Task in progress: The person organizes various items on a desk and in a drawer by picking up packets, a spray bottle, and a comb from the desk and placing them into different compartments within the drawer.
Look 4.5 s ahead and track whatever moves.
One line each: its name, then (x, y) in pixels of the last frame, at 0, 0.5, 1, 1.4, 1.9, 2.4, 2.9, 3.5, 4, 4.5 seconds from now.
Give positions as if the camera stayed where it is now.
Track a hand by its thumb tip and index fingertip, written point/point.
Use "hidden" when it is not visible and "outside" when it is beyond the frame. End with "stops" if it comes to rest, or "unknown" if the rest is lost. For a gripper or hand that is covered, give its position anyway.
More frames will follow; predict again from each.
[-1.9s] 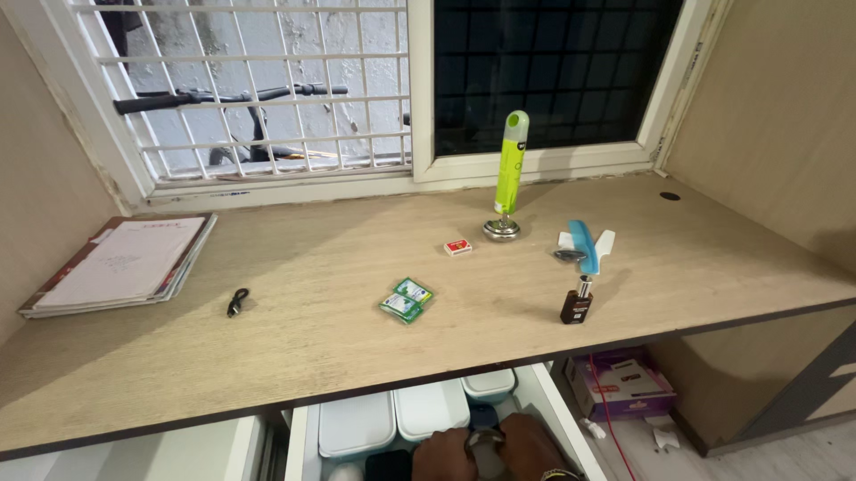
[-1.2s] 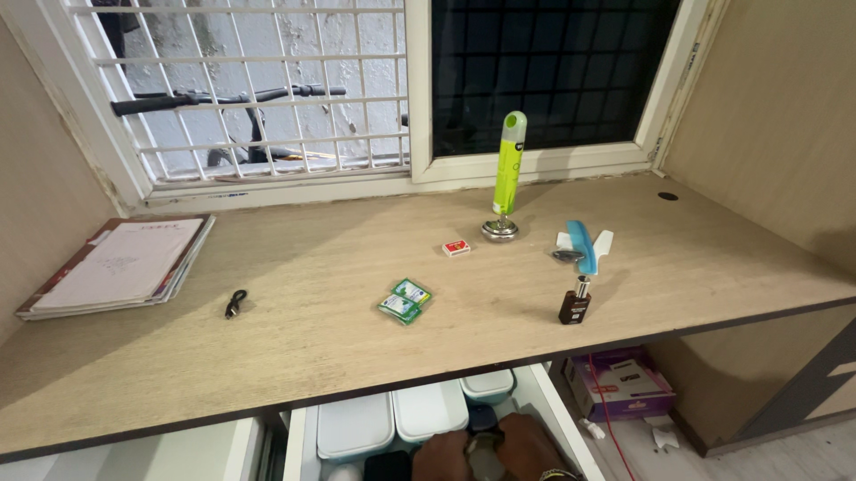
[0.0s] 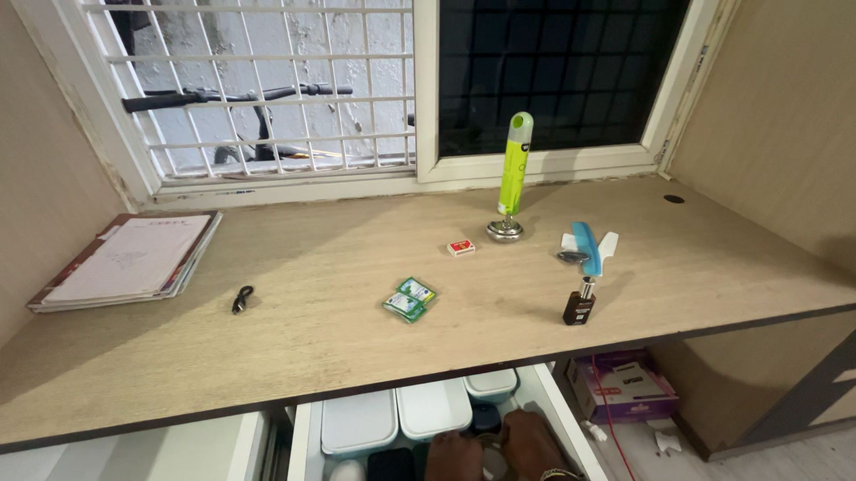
coiled white cable: (492, 461) (491, 456) (486, 450) (473, 444) (483, 451) (492, 458) stops
left hand: (479, 463)/(469, 457) (484, 445)/(476, 447) (469, 403)/(469, 384) (431, 379)/(396, 337) (433, 382)/(398, 342) (421, 349)/(390, 306) (406, 329)/(388, 294) (401, 321)/(390, 301) (399, 322)/(393, 302) (406, 322)/(399, 306)
right hand: (506, 437)/(507, 435) (503, 434)/(506, 431) (498, 430)/(499, 428) (474, 428)/(479, 420) (455, 429)/(460, 423) (428, 342)/(426, 316) (414, 329)/(415, 282) (405, 322)/(403, 289) (408, 320)/(408, 295) (432, 299)/(428, 286)

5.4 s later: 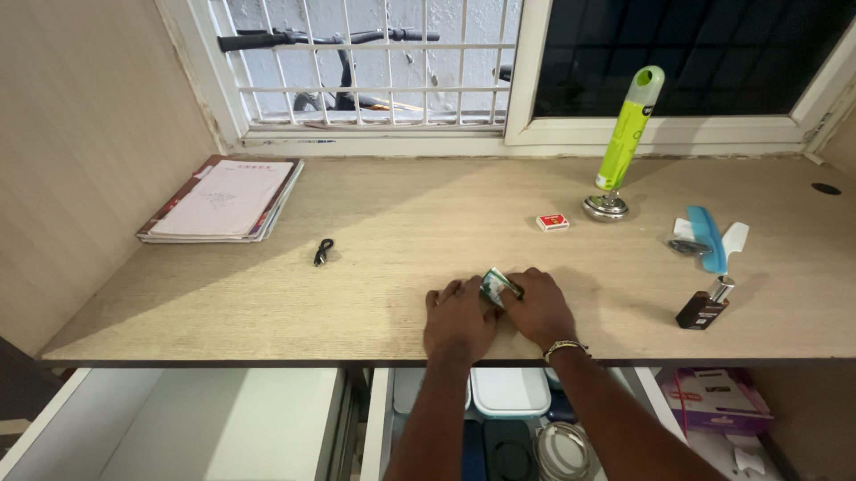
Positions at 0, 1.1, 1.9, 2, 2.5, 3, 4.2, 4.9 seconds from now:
green sachet packets: (499, 287) (521, 309) (584, 358) (596, 372) (591, 411) (601, 417) (603, 427) (604, 426)
left hand: (495, 310)/(478, 282) (504, 313)/(492, 299) (506, 332)/(492, 310) (505, 333)/(493, 313) (524, 365)/(519, 349) (582, 458)/(577, 451) outside/(585, 445) outside/(590, 444)
right hand: (503, 292)/(504, 281) (514, 315)/(518, 298) (588, 358)/(587, 341) (597, 373)/(601, 357) (587, 411)/(604, 404) (601, 430)/(613, 417) (603, 439)/(613, 417) (597, 437)/(607, 422)

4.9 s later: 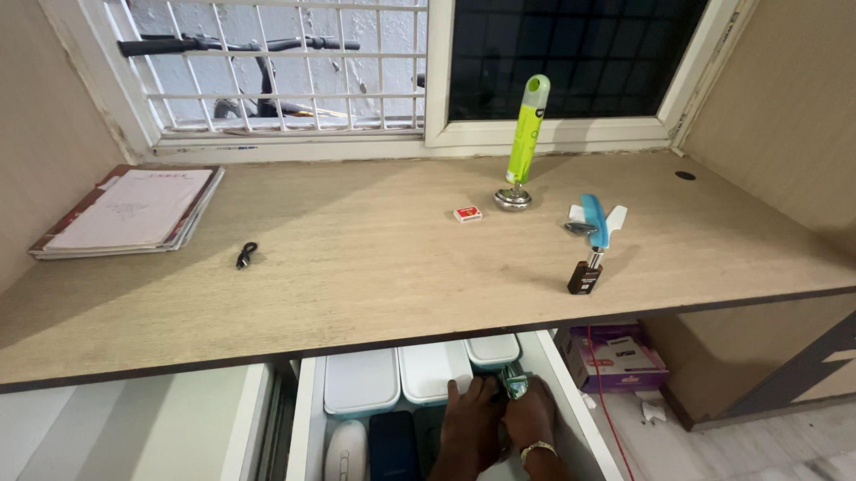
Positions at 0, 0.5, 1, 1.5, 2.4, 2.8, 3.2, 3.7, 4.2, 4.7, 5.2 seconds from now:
right hand: (515, 398)/(524, 384) (508, 388)/(516, 385) (507, 399)/(510, 399) (506, 407)/(509, 406) (507, 407)/(512, 404) (516, 395)/(527, 366) (510, 393)/(512, 384) (499, 411)/(509, 386) (508, 396)/(512, 378) (506, 403)/(506, 402) (496, 412)/(494, 405)

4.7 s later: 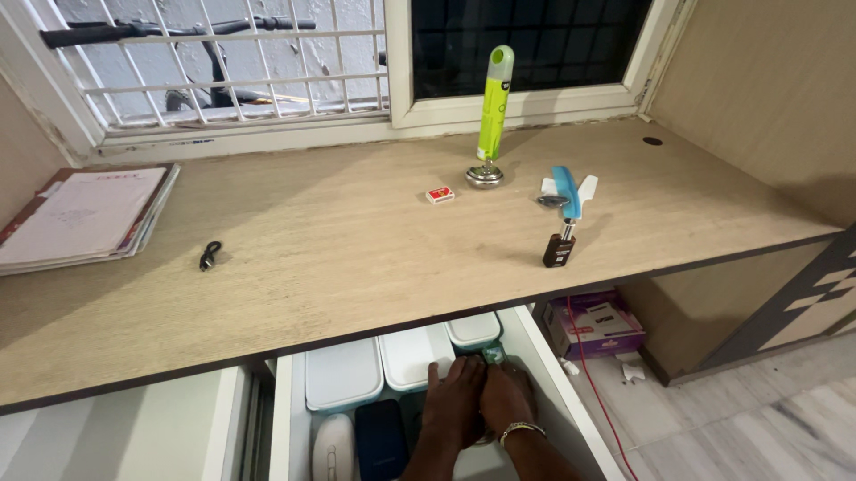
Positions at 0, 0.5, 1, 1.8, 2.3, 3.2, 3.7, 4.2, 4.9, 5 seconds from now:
small black cable: (209, 255) (209, 255) (209, 255) (209, 255) (209, 255) (209, 255) (209, 255) (209, 255) (229, 250) (232, 249)
left hand: (480, 421)/(481, 363) (485, 420)/(482, 364) (480, 412)/(488, 366) (425, 416)/(417, 371) (390, 401)/(394, 367) (258, 326)/(244, 296) (225, 303)/(183, 257) (194, 267)/(158, 242) (216, 260)/(172, 242) (214, 259)/(178, 242)
right hand: (490, 379)/(490, 379) (481, 390)/(479, 382) (480, 392)/(480, 388) (464, 387)/(475, 374) (438, 380)/(440, 356) (265, 357)/(276, 309) (232, 312)/(216, 270) (198, 291)/(190, 248) (197, 302)/(188, 252) (203, 302)/(191, 255)

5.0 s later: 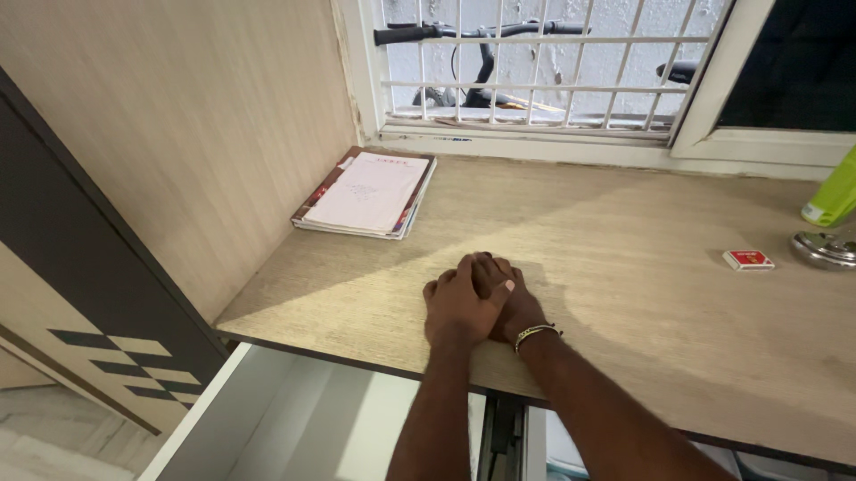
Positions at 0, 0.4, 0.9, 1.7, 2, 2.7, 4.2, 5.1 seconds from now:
small black cable: (487, 264) (498, 265) (547, 307) (652, 335) (663, 342) (684, 354) hidden hidden
left hand: (512, 289)/(470, 257) (512, 296)/(480, 262) (517, 299)/(494, 268) (552, 327)/(539, 298) (673, 368)/(656, 339) (674, 387)/(678, 362) outside outside
right hand: (468, 320)/(466, 267) (480, 312)/(487, 268) (540, 355)/(546, 317) (662, 394)/(664, 351) (672, 390)/(670, 355) (705, 407)/(696, 374) outside outside

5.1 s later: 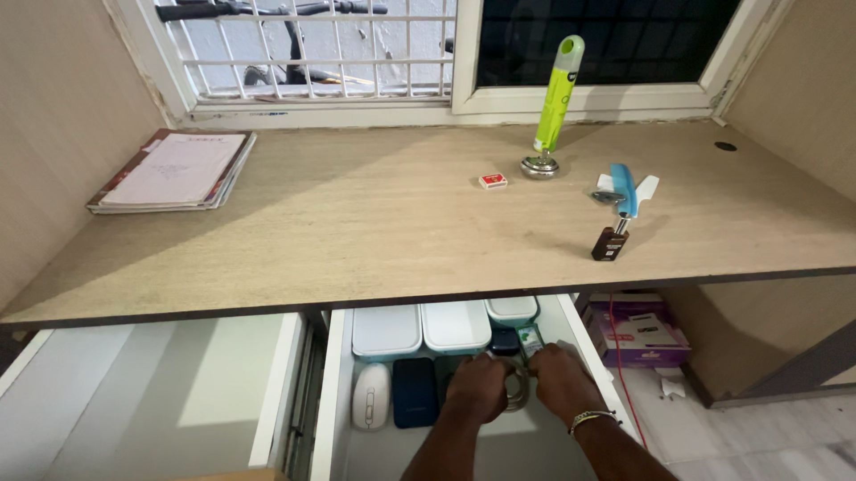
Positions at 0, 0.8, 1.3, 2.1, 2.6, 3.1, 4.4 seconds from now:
left hand: (496, 393)/(506, 379) (498, 397)/(513, 382) (503, 392)/(516, 375) (505, 385)/(513, 381) (534, 338)/(542, 315) (519, 284)/(527, 258) (496, 256)/(504, 229)
right hand: (550, 378)/(531, 373) (542, 444)/(548, 414) (531, 411)/(537, 407) (525, 407)/(526, 408) (544, 322)/(548, 306) (523, 276)/(532, 279) (503, 252)/(510, 228)

